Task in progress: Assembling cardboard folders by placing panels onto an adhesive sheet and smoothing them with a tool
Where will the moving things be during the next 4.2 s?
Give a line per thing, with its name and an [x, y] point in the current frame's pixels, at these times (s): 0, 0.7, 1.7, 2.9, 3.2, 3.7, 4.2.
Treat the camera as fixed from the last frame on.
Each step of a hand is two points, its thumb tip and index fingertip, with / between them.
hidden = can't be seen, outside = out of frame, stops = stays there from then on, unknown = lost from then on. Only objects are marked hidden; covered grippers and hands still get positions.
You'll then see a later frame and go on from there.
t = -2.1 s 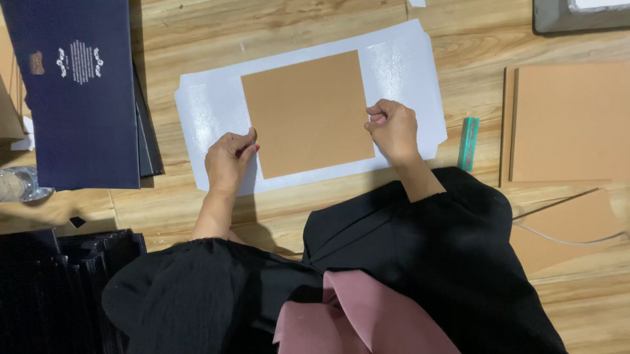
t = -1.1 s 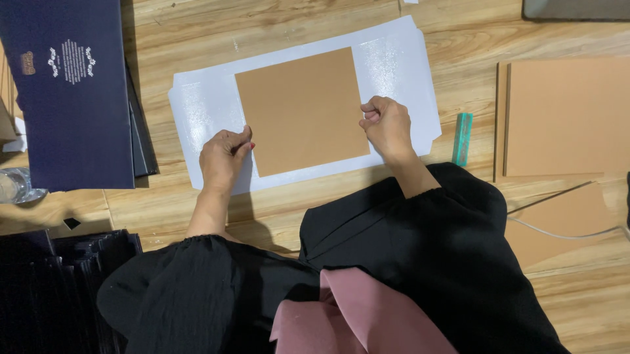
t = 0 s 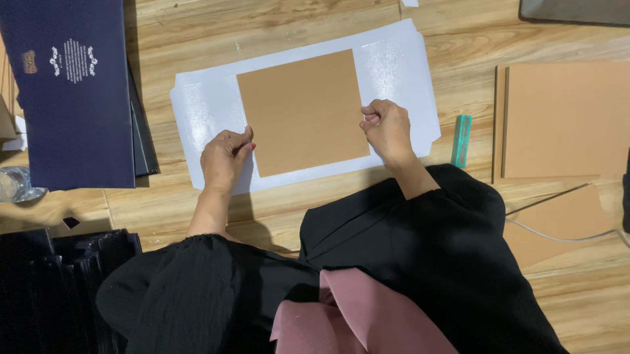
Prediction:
white adhesive cover sheet: [305, 107] [305, 107] [305, 107] [305, 107] [305, 107] [285, 118] [284, 119]
large brown cardboard panel: [303, 113] [303, 114] [304, 114] [304, 114] [304, 115] [284, 123] [284, 124]
left hand: [253, 145]/[252, 135] [253, 146]/[252, 136] [249, 151]/[247, 132] [250, 152]/[247, 133] [250, 154]/[248, 135] [236, 161]/[229, 142] [286, 168]/[285, 138]
right hand: [364, 125]/[365, 113] [365, 125]/[365, 114] [365, 127]/[366, 114] [365, 128]/[365, 114] [365, 128]/[365, 114] [345, 127]/[342, 122] [398, 97]/[412, 99]

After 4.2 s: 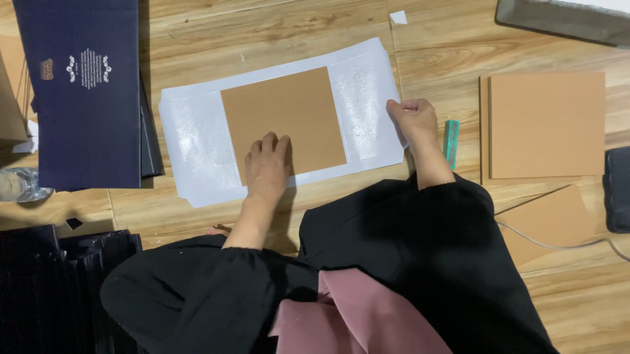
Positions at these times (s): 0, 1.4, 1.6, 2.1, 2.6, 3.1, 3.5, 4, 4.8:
narrow brown cardboard panel: [543, 226] [543, 226] [543, 226] [543, 226] [549, 225] [590, 235] [485, 126] [370, 104] [365, 100]
left hand: [286, 168]/[285, 139] [276, 172]/[279, 141] [274, 175]/[277, 139] [274, 175]/[280, 140] [273, 174]/[279, 140] [274, 175]/[278, 143] [302, 150]/[291, 129] [342, 112]/[329, 82] [349, 120]/[339, 89]
right hand: [390, 103]/[403, 106] [566, 152]/[599, 149] [561, 217]/[607, 231] [528, 201]/[591, 241] [504, 211]/[569, 226] [594, 214]/[582, 229] [528, 117]/[531, 102] [394, 88]/[396, 73] [387, 93]/[390, 80]

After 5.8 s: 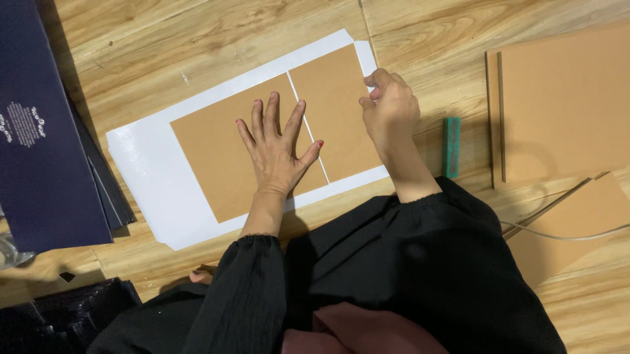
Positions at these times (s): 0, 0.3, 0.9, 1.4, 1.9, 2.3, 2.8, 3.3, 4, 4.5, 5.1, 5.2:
right hand: [365, 104]/[367, 86] [366, 102]/[367, 85] [369, 103]/[367, 88] [369, 104]/[366, 89] [366, 104]/[367, 88] [366, 103]/[367, 89] [366, 102]/[367, 88] [366, 104]/[367, 89] [373, 102]/[366, 87] [370, 102]/[367, 87] [347, 117]/[341, 97] [345, 129]/[340, 110]

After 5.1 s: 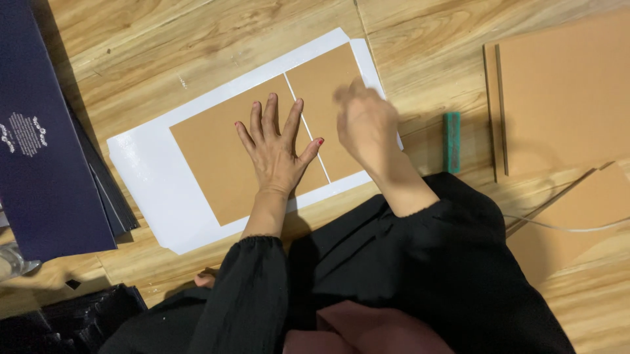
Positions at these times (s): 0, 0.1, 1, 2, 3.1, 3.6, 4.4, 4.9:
white adhesive cover sheet: [252, 145] [252, 145] [252, 145] [281, 84] [298, 103] [284, 92] [269, 78] [269, 78]
large brown cardboard panel: [249, 149] [249, 149] [249, 149] [278, 86] [294, 76] stops
narrow brown cardboard panel: [333, 112] [333, 112] [333, 112] [367, 17] [374, 20] stops
narrow brown cardboard panel: [573, 224] [573, 224] [573, 224] [573, 224] [576, 243] [410, 128] [214, 122] [212, 130]
left hand: [322, 139]/[301, 101] [322, 139]/[296, 98] [342, 134]/[388, 102] [268, 169]/[252, 141] [211, 260]/[171, 235] [217, 220]/[219, 191] [190, 171]/[167, 150] [205, 175]/[172, 145]
right hand: [345, 113]/[339, 93] [344, 125]/[338, 106] [395, 112]/[422, 82] [329, 130]/[334, 96] [536, 237]/[609, 244] [440, 169]/[434, 135] [241, 123]/[247, 106] [239, 130]/[237, 111]

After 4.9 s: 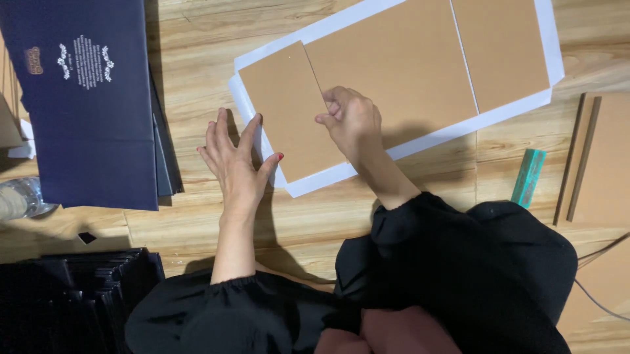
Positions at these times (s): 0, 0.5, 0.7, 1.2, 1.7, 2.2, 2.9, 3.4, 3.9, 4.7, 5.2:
white adhesive cover sheet: [394, 74] [394, 74] [394, 74] [394, 74] [394, 74] [394, 74] [394, 74] [394, 74] [394, 74] [394, 74] [402, 83]
left hand: [281, 156]/[257, 118] [282, 159]/[261, 119] [283, 159]/[262, 119] [282, 161]/[263, 118] [279, 161]/[262, 118] [278, 160]/[262, 119] [278, 159]/[262, 119] [276, 160]/[263, 119] [279, 159]/[263, 119] [279, 160]/[259, 124] [281, 160]/[270, 120]
right hand: [321, 119]/[324, 98] [322, 124]/[321, 105] [322, 125]/[321, 105] [323, 126]/[321, 106] [323, 126]/[321, 106] [321, 126]/[320, 105] [320, 126]/[320, 105] [320, 124]/[320, 104] [321, 123]/[319, 103] [390, 119]/[395, 102] [468, 127]/[464, 126]

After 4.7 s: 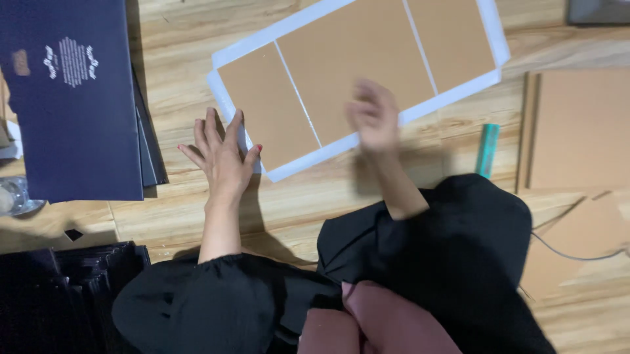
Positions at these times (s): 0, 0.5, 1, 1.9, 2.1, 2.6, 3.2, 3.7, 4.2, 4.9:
white adhesive cover sheet: [356, 67] [364, 70] [346, 65] [317, 79] [306, 98] [316, 79] [314, 68] [307, 66] [312, 75] [295, 73]
large brown cardboard panel: [356, 65] [363, 71] [341, 63] [311, 73] [297, 93] [297, 78] [287, 78] stops
narrow brown cardboard panel: [451, 29] [459, 30] outside outside outside outside outside stops
narrow brown cardboard panel: [269, 106] [271, 109] [266, 127] [323, 161] [323, 175] stops
green smoothing tool: [487, 150] [487, 150] [487, 150] [487, 150] [487, 150] [487, 150] [487, 150] [487, 150] [487, 150] [444, 117]
left hand: [259, 150]/[239, 116] [261, 149]/[249, 113] [270, 165]/[261, 132] [332, 176]/[320, 142] [329, 183]/[317, 154] [325, 179]/[320, 131] [319, 108]/[364, 68] [307, 58]/[342, 15] [314, 137]/[367, 91] [309, 158]/[348, 90]
right hand: [356, 102]/[360, 88] [431, 111]/[430, 112] [420, 77]/[423, 78] [372, 166]/[399, 146] [365, 171]/[393, 146] [361, 160]/[382, 140] [364, 154]/[376, 105] [372, 157]/[370, 101] [369, 155]/[365, 111] [431, 128]/[441, 113]

